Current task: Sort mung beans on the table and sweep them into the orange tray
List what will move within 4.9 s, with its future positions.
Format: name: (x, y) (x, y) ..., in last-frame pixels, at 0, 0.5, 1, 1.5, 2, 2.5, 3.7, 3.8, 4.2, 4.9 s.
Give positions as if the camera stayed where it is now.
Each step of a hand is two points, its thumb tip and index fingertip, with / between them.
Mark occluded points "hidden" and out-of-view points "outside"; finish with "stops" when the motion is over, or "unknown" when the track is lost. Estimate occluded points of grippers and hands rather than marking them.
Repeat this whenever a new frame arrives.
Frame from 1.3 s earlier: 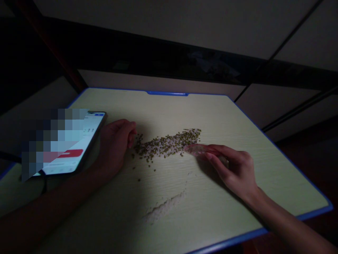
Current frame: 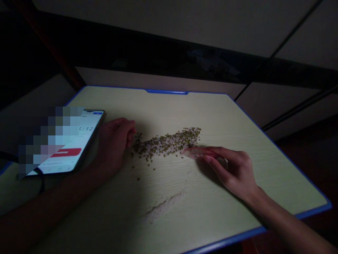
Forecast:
clear pink plastic protractor: (196, 152) (196, 159) (199, 154) (197, 150) (193, 154) (196, 150) (190, 152) (189, 153) (186, 156) (181, 169)
right hand: (207, 157)/(198, 155) (207, 163)/(199, 162) (209, 159)/(202, 157) (206, 156)/(199, 152) (204, 159)/(197, 157) (205, 155)/(198, 152) (201, 159)/(192, 157) (200, 160)/(190, 159) (198, 163)/(188, 162) (201, 174)/(188, 172)

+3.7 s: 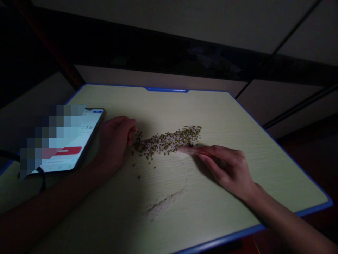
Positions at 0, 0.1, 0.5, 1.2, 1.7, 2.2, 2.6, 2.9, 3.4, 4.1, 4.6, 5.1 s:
clear pink plastic protractor: (191, 150) (190, 151) (187, 154) (182, 167) (183, 160) (190, 150) (190, 150) (192, 150) (189, 152) (188, 156) (188, 155) (185, 155)
right hand: (202, 157)/(192, 155) (201, 158)/(191, 157) (199, 161)/(189, 160) (201, 172)/(189, 170) (199, 168)/(187, 165) (203, 156)/(197, 157) (202, 156)/(195, 157) (204, 157)/(196, 158) (202, 159)/(193, 159) (200, 163)/(191, 165) (199, 162)/(190, 163) (197, 162)/(187, 161)

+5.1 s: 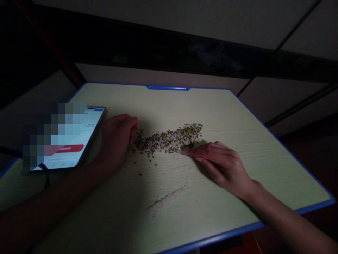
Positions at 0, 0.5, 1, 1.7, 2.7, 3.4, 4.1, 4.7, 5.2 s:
clear pink plastic protractor: (186, 152) (185, 157) (181, 162) (180, 165) (209, 173) (140, 217) (138, 246) (191, 206) (162, 236)
small pile of white rice: (166, 200) (166, 200) (166, 200) (166, 200) (166, 200) (162, 218) (151, 253) (159, 251) outside
right hand: (198, 159)/(188, 158) (200, 162)/(188, 161) (199, 167)/(187, 165) (199, 180)/(184, 174) (220, 183)/(216, 168) (155, 211)/(137, 205) (151, 241)/(135, 224) (203, 213)/(192, 189) (174, 232)/(162, 232)

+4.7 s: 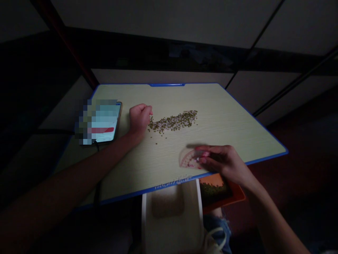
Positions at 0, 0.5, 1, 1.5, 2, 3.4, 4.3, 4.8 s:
clear pink plastic protractor: (191, 159) (174, 171) (175, 160) (158, 174) (166, 176) (204, 116) (198, 112) (177, 124)
small pile of white rice: (173, 183) (173, 183) (159, 188) (159, 188) (165, 186) hidden hidden hidden
small batch of mung beans mixed with rice: hidden hidden hidden hidden hidden hidden (186, 116) (178, 131)
right hand: (198, 159)/(191, 150) (182, 168)/(174, 169) (182, 161)/(173, 151) (165, 169)/(153, 164) (173, 174)/(162, 168) (209, 118)/(208, 111) (200, 112)/(197, 109) (180, 123)/(175, 120)

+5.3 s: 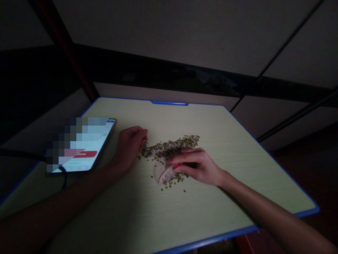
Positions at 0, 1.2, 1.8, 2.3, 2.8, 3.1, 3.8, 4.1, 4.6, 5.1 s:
clear pink plastic protractor: (168, 174) (206, 146) (206, 149) (206, 151) (207, 152) (205, 148) (205, 154) (204, 151) (202, 151) (201, 149)
small batch of mung beans mixed with rice: (174, 180) (183, 172) stops
right hand: (175, 169)/(166, 165) (210, 146)/(206, 140) (209, 149)/(205, 142) (210, 151)/(206, 144) (210, 152)/(207, 144) (209, 149)/(206, 142) (209, 154)/(204, 146) (208, 152)/(204, 145) (206, 152)/(202, 145) (205, 151)/(201, 144)

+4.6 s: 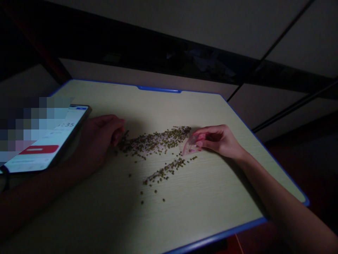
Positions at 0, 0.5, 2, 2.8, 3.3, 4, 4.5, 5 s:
clear pink plastic protractor: (191, 145) (190, 143) (192, 149) (190, 154) (185, 157) (187, 172) (194, 143) (180, 142)
right hand: (195, 146)/(191, 138) (195, 145)/(191, 136) (196, 148)/(191, 140) (194, 153)/(188, 145) (190, 156)/(183, 149) (189, 167)/(181, 164) (198, 144)/(195, 136) (185, 144)/(181, 135)

